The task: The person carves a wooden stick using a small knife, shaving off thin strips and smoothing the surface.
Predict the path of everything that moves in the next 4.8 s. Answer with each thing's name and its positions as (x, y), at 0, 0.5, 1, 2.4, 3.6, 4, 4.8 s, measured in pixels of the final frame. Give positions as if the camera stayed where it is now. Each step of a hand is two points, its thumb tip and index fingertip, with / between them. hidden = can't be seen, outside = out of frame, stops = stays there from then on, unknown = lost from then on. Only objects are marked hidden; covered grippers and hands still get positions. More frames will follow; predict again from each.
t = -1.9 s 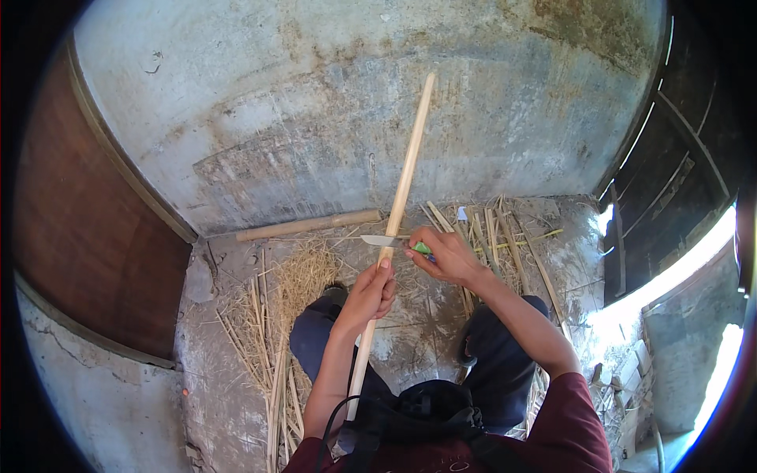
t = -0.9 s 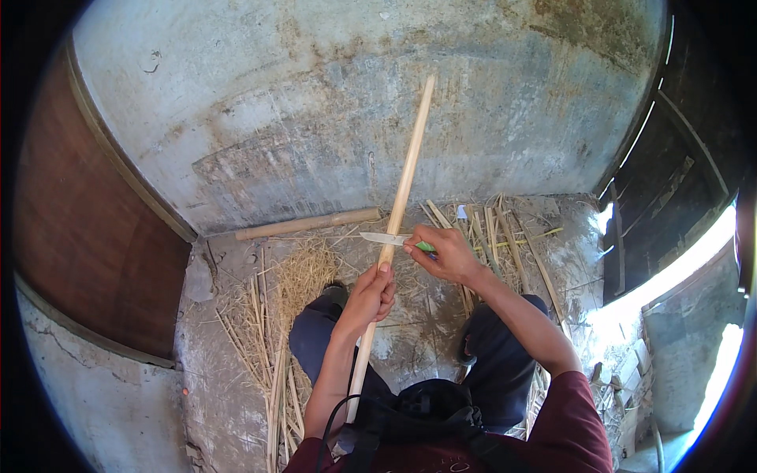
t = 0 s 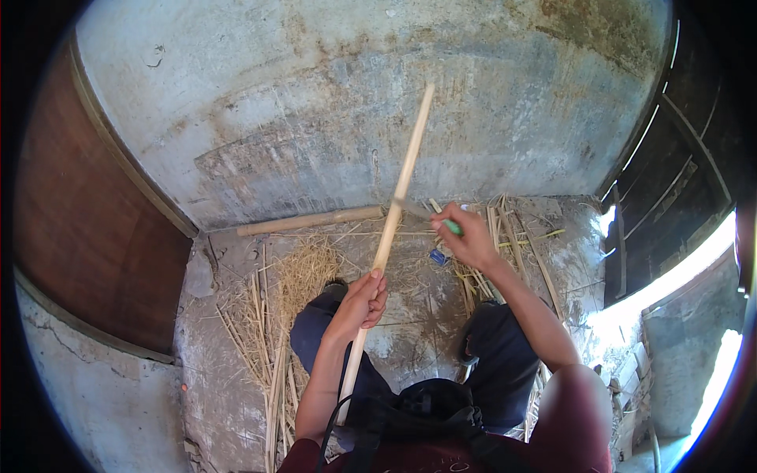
long pale wooden stick: (387, 240) (395, 243) (397, 236) (389, 242) (407, 265) (391, 250) (393, 247)
small knife with green handle: (427, 215) (392, 259) (394, 258) (412, 237) (483, 167) (470, 184) (444, 199)
left hand: (378, 269)/(380, 290) (393, 278)/(387, 294) (409, 283)/(383, 299) (400, 282)/(377, 301) (399, 331)/(374, 343) (391, 309)/(374, 325) (385, 292)/(375, 299)
right hand: (435, 224)/(440, 221) (406, 270)/(408, 262) (406, 270)/(409, 264) (421, 241)/(425, 237) (487, 176)/(490, 177) (475, 190)/(477, 193) (450, 208)/(455, 207)

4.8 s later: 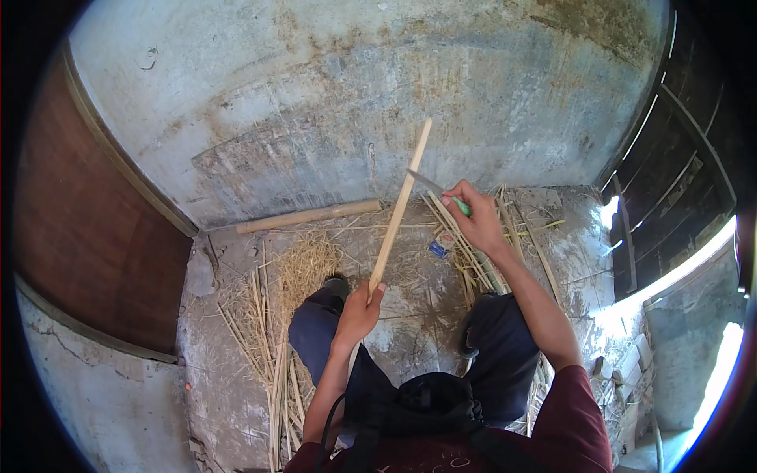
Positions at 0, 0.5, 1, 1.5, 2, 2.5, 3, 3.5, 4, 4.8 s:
long pale wooden stick: (389, 240) (393, 231) (394, 231) (395, 230) (391, 237) (389, 237) (382, 244) (397, 246) (398, 251) (402, 260)
small knife with green handle: (439, 190) (394, 248) (399, 248) (402, 243) (411, 226) (412, 223) (422, 205) (426, 205) (460, 171) (453, 179)
left hand: (382, 285)/(372, 293) (384, 277)/(389, 289) (384, 279)/(384, 286) (385, 279)/(385, 287) (382, 284)/(381, 291) (377, 289)/(377, 296) (370, 300)/(369, 306) (377, 310)/(374, 316) (372, 324)/(369, 329) (372, 334)/(370, 338)
right hand: (446, 200)/(451, 198) (408, 257)/(410, 251) (406, 258)/(411, 252) (410, 253)/(414, 248) (419, 239)/(423, 236) (421, 229)/(423, 227) (428, 212)/(434, 211) (434, 211)/(439, 209) (465, 177)/(470, 178) (459, 184)/(466, 185)

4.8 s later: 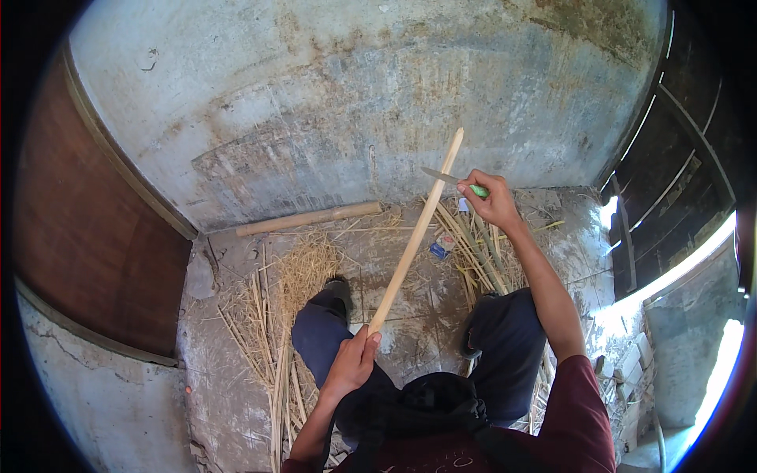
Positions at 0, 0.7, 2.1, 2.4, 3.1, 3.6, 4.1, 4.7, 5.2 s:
long pale wooden stick: (406, 261) (377, 273) (401, 226) (399, 226) (396, 227) stops
small knife with green handle: (455, 181) (508, 190) (397, 258) (397, 255) (402, 248) stops
left hand: (377, 335)/(374, 340) (350, 345)/(350, 354) (407, 283)/(401, 291) (408, 282)/(401, 290) (402, 283)/(393, 297) (399, 283)/(391, 298) (400, 284)/(390, 300) (399, 287)/(388, 299) (396, 289)/(386, 301)
right hand: (462, 186)/(468, 187) (506, 185)/(511, 186) (413, 270)/(413, 259) (412, 269)/(413, 259) (415, 258)/(414, 250) stops

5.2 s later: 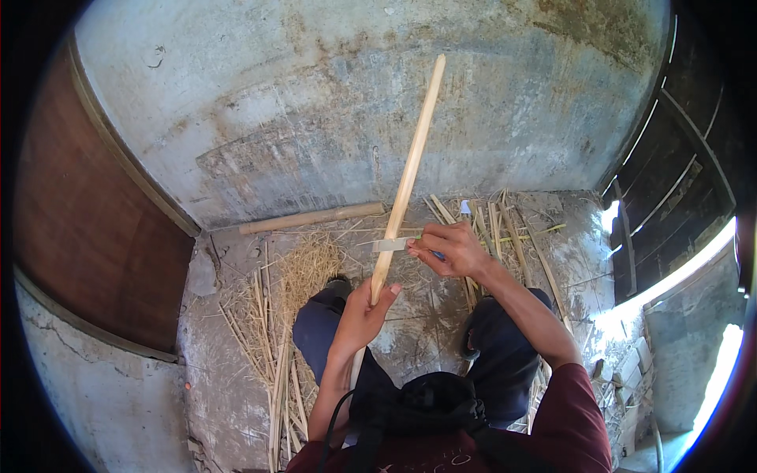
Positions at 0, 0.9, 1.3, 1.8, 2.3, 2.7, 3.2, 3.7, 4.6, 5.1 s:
long pale wooden stick: (393, 228) (387, 232) (385, 237) (390, 234) (406, 231) (405, 236) (393, 238) (387, 245) (427, 254) (417, 256)
small knife with green handle: (405, 244) (412, 223) (411, 228) (417, 227) (407, 235) (413, 232) (468, 171) (477, 212) (477, 182) (471, 185)
left hand: (397, 287)/(387, 299) (391, 290)/(383, 301) (388, 292)/(382, 305) (380, 284)/(381, 308) (391, 287)/(391, 305) (391, 287)/(390, 307) (375, 302)/(375, 323) (370, 304)/(369, 325) (396, 315)/(396, 329) (382, 303)/(397, 325)
right hand: (415, 254)/(414, 246) (425, 233)/(424, 227) (424, 240)/(422, 233) (425, 238)/(427, 233) (421, 245)/(421, 238) (425, 239)/(428, 236) (471, 188)/(474, 188) (470, 213)/(475, 212) (455, 193)/(447, 200) (459, 195)/(459, 203)

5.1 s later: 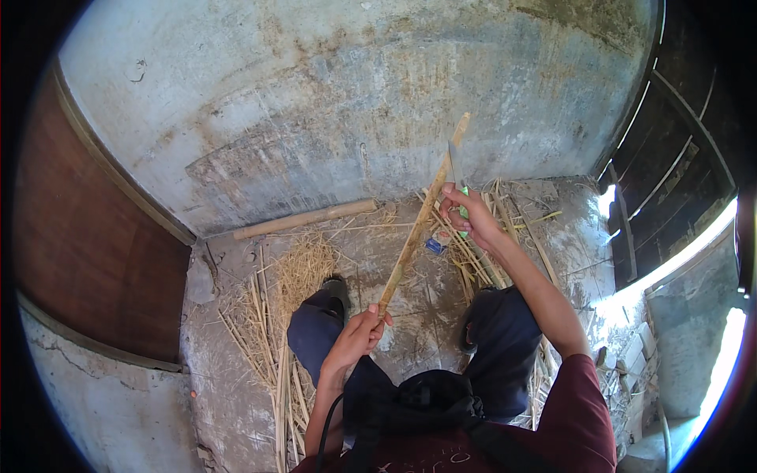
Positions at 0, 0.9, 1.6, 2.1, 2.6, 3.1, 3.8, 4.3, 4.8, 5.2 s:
long pale wooden stick: (406, 254) (401, 223) (402, 221) (405, 221) (397, 216) (395, 219) (392, 218) (382, 222) (388, 223) (398, 220)
small knife with green handle: (458, 179) (394, 244) (393, 251) (397, 247) (389, 258) (386, 258) (388, 252) (450, 179) (446, 210) (388, 252)
left hand: (373, 304)/(390, 325) (388, 275)/(393, 279) (389, 274)/(397, 280) (400, 278)/(402, 274) (393, 271)/(391, 268) (391, 270)/(385, 271) (389, 271)/(383, 267) (383, 288)/(376, 290) (385, 277)/(377, 285) (391, 276)/(383, 278)
right hand: (445, 190)/(447, 198) (416, 257)/(411, 248) (411, 264)/(414, 254) (410, 260)/(415, 251) (405, 270)/(405, 261) (401, 269)/(403, 261) (403, 262)/(405, 256) (447, 196)/(451, 193) (442, 212)/(446, 208) (403, 263)/(410, 256)

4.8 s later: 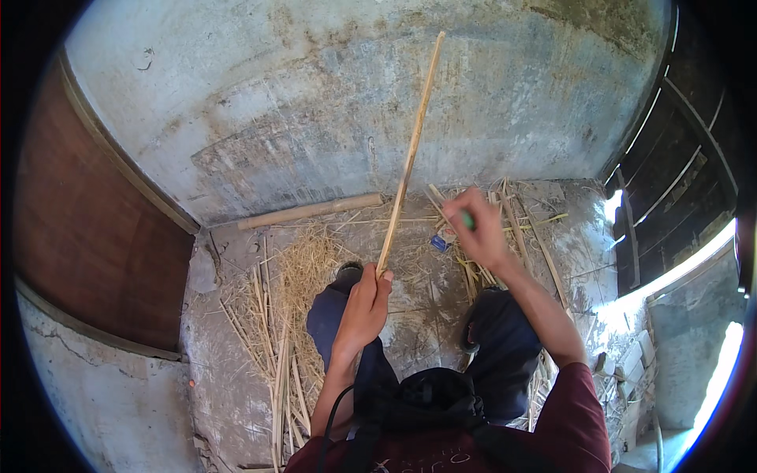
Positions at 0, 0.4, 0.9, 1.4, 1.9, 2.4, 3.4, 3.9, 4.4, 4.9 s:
long pale wooden stick: (394, 219) (403, 216) (399, 218) (392, 229) (399, 235) (392, 247) (382, 245) (394, 227) (392, 226) (391, 237)
small knife with green handle: (453, 208) (393, 249) (393, 245) (431, 190) (425, 201) (454, 177) (443, 191) (393, 250) (397, 245) (428, 194)
left hand: (389, 274)/(381, 282) (395, 273)/(386, 275) (392, 276)/(385, 276) (383, 294)/(377, 292) (382, 301)/(374, 304) (367, 322)/(360, 323) (355, 312)/(357, 320) (378, 285)/(382, 296) (378, 287)/(378, 291) (376, 297)/(375, 303)
right hand: (449, 210)/(453, 207) (408, 261)/(415, 253) (409, 256)/(411, 249) (440, 202)/(447, 200) (435, 215)/(441, 210) (457, 187)/(462, 186) (450, 195)/(455, 193) (406, 263)/(410, 255) (411, 255)/(411, 247) (435, 211)/(441, 208)

